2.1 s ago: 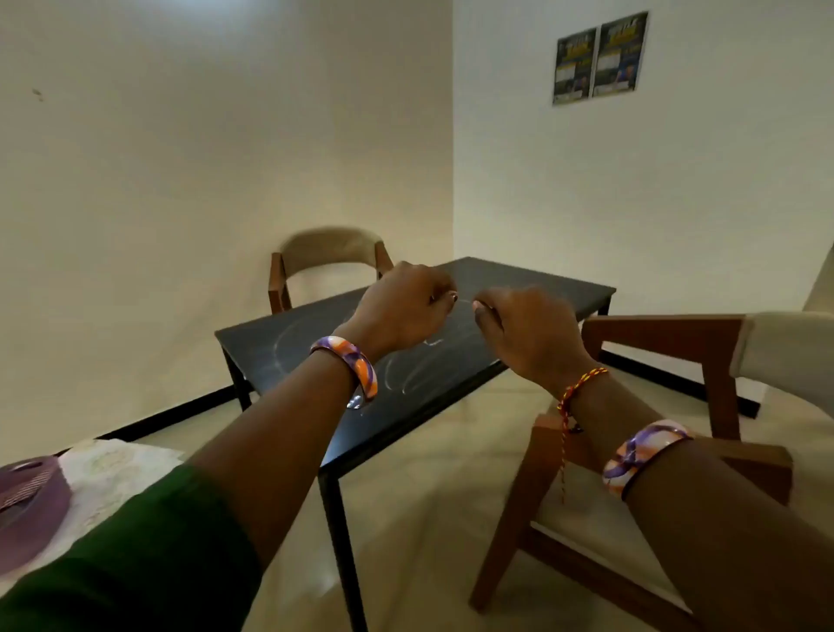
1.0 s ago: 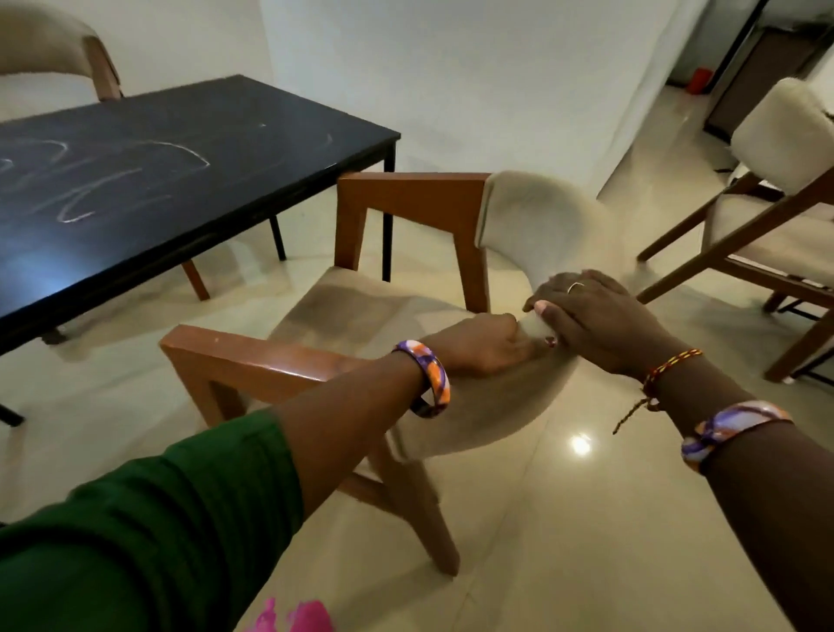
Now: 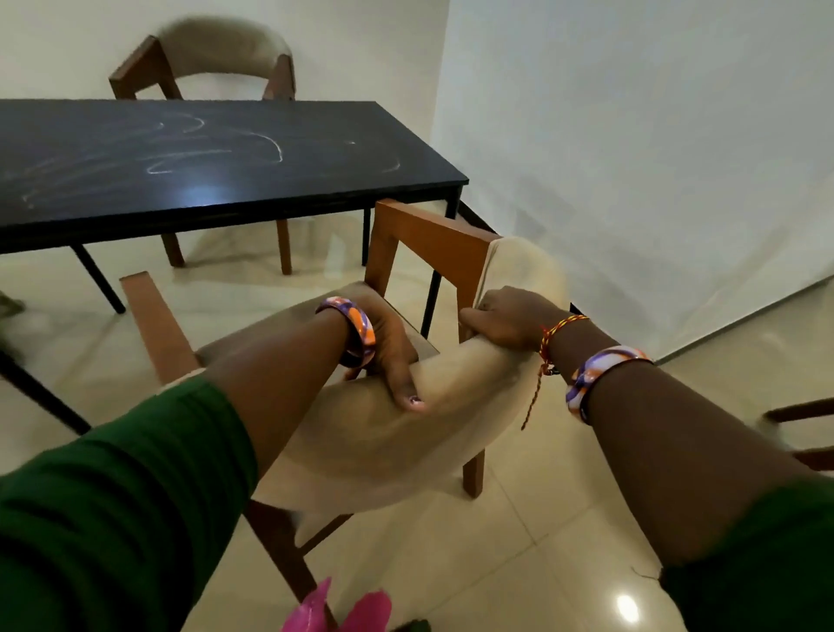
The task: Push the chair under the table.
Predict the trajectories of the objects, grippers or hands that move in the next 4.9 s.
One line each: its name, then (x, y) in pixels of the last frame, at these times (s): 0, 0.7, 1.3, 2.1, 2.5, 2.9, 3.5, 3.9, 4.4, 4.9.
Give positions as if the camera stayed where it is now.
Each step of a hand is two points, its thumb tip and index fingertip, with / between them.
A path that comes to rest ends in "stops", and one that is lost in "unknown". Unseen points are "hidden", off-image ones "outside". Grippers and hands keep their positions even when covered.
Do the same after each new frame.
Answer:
wooden armchair with beige upholstery: (371, 384) (370, 385) (384, 448) (370, 449) (342, 441) (347, 437) (323, 410) (309, 388) (298, 365) (297, 359)
left hand: (414, 430)/(402, 411) (460, 409)/(406, 395) (439, 495)/(384, 505) (420, 478)/(388, 491) (377, 466)/(343, 491) (377, 512)/(344, 522) (321, 426)/(293, 427) (271, 371)/(254, 384) (246, 313)/(235, 330) (237, 309)/(231, 330)
right hand: (459, 309)/(474, 331) (477, 304)/(492, 336) (571, 562)/(503, 470) (500, 491)/(519, 503) (445, 497)/(463, 498) (507, 473)/(477, 442) (425, 396)/(423, 388) (380, 349)/(394, 358) (348, 301)/(360, 314) (346, 297)/(352, 306)

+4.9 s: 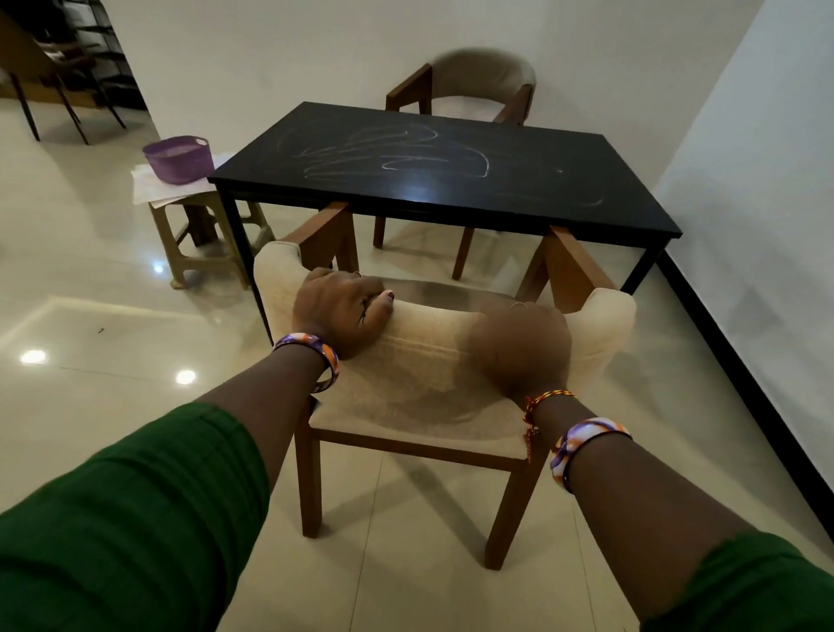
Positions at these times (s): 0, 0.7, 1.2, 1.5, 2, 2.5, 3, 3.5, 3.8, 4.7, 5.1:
wooden armchair with beige upholstery: (430, 354) (451, 359) (595, 39) stops
wooden armchair with beige upholstery: (463, 109) (463, 109) (463, 109) (463, 109) (463, 109) (463, 109) (463, 109) (463, 109) (463, 109) (472, 119) (475, 121)
left hand: (387, 286)/(380, 303) (552, 361)/(527, 325) (631, 322)/(609, 303) (619, 285)/(600, 275) (580, 253)/(556, 255) (646, 180)/(625, 183) (633, 161)/(616, 159) (576, 129)/(560, 127) (549, 126)/(533, 115) (527, 85)/(517, 88) (537, 92)/(520, 93)
right hand: (480, 308)/(485, 320) (592, 309)/(569, 316) (605, 282)/(580, 271) (598, 270)/(574, 256) (598, 229)/(576, 226) (655, 190)/(632, 188) (643, 152)/(627, 146) (585, 128)/(566, 126) (554, 126)/(541, 114) (533, 87)/(517, 86) (535, 85)/(518, 84)

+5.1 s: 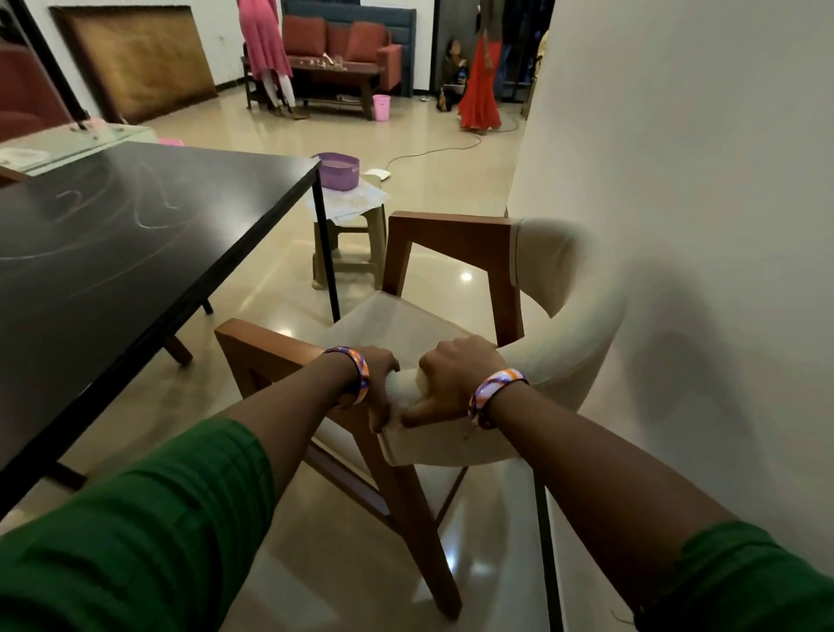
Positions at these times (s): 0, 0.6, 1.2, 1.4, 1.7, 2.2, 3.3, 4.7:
wooden armchair with beige upholstery: (430, 358) (419, 403) (411, 392) (403, 378) (392, 367) (386, 383) (368, 333) (358, 317)
left hand: (385, 431)/(393, 385) (401, 547)/(402, 472) (387, 529)/(379, 472) (367, 496)/(364, 443) (353, 468)/(353, 414) (385, 523)/(367, 463) (376, 406)/(360, 368) (355, 373)/(348, 344)
right hand: (395, 409)/(429, 370) (419, 539)/(439, 461) (395, 515)/(436, 461) (371, 478)/(414, 435) (353, 447)/(397, 410) (387, 476)/(420, 446) (373, 365)/(396, 341) (356, 321)/(393, 321)

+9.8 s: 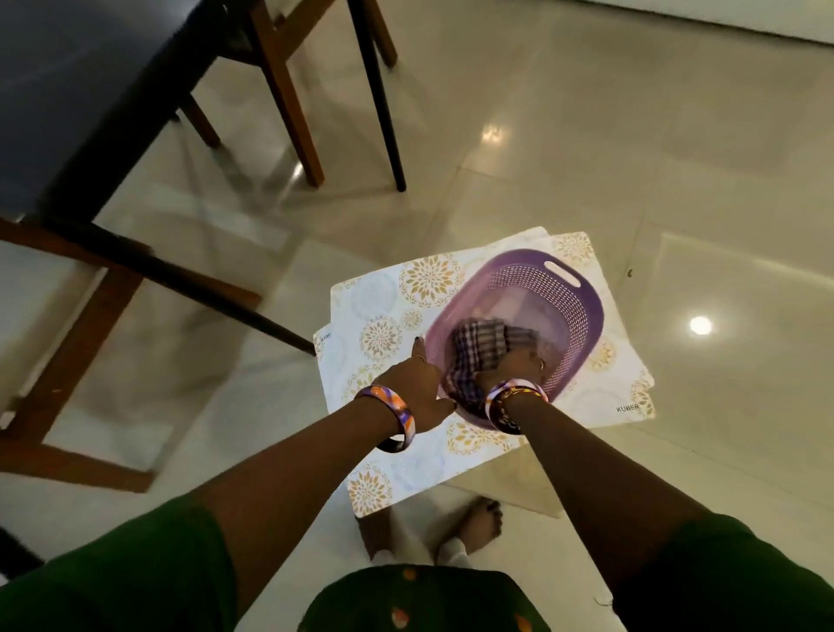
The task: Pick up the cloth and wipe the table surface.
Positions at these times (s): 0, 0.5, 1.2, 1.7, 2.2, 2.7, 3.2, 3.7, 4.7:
purple checked cloth: (485, 352) (485, 353) (514, 407) outside outside outside outside outside outside
left hand: (456, 396)/(442, 377) (453, 371)/(454, 350) (452, 423)/(494, 402) outside outside outside outside outside outside
right hand: (476, 393)/(499, 373) (494, 370)/(498, 361) (569, 461)/(547, 437) outside outside outside outside outside outside

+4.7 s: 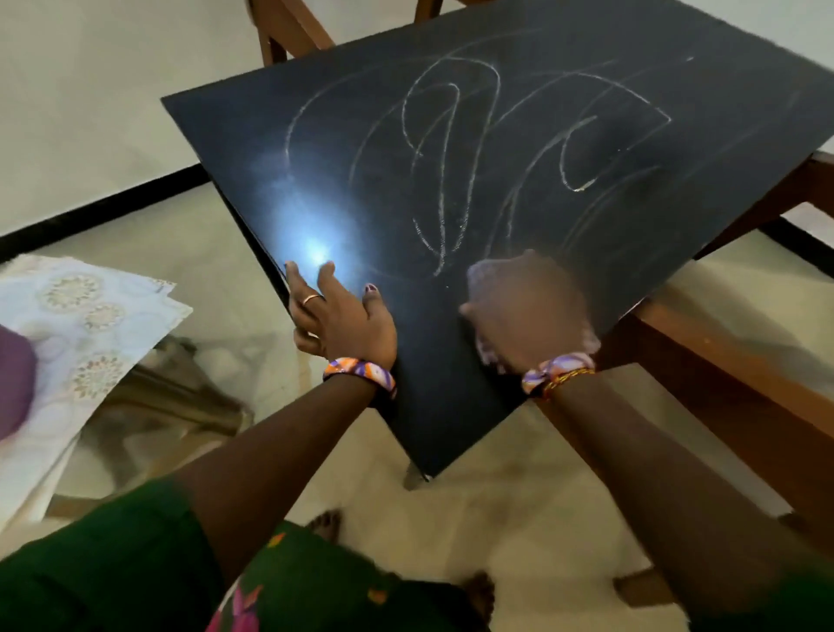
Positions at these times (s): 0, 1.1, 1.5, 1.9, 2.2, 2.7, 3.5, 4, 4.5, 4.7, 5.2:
purple checked cloth: (524, 313) (604, 246) (500, 281) (484, 267) (504, 254) (403, 314) (444, 276) (493, 364) (592, 325) (603, 349) (611, 329)
left hand: (366, 290)/(331, 263) (327, 315)/(315, 327) (315, 304)/(301, 332) (311, 302)/(318, 331) (304, 305)/(314, 329) (303, 305)/(313, 328) (303, 308)/(314, 328) (329, 339)/(363, 356) (410, 428)/(409, 426) (408, 429)/(402, 429) (411, 429)/(371, 378)
right hand: (468, 301)/(509, 266) (551, 246)/(573, 214) (483, 271)/(488, 229) (435, 278)/(443, 232) (469, 251)/(478, 212) (376, 311)/(371, 262) (426, 271)/(427, 228) (451, 368)/(464, 308) (584, 358)/(576, 290) (566, 372)/(569, 303) (593, 354)/(596, 284)

